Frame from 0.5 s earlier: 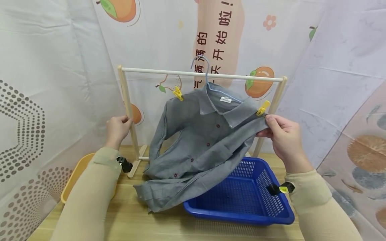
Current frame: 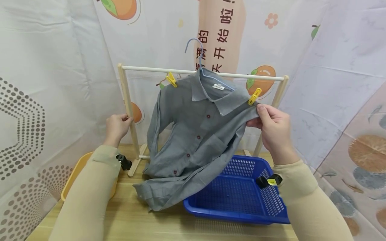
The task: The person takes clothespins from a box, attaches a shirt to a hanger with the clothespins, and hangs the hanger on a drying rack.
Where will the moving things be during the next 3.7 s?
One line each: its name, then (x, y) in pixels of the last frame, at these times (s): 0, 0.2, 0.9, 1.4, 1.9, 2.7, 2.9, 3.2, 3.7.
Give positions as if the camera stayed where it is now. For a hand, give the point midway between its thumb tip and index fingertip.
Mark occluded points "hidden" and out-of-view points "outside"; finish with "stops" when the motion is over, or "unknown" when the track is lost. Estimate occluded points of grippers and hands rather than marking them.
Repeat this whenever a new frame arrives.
gray shirt on a blue hanger with yellow clothespins: (196, 136) (193, 134) (183, 136) (179, 140) (177, 143) (174, 142) (173, 144) (169, 146) hidden
right hand: (255, 106) (251, 102) (230, 106) (219, 113) (211, 118) (203, 117) (199, 117) (191, 121) unknown

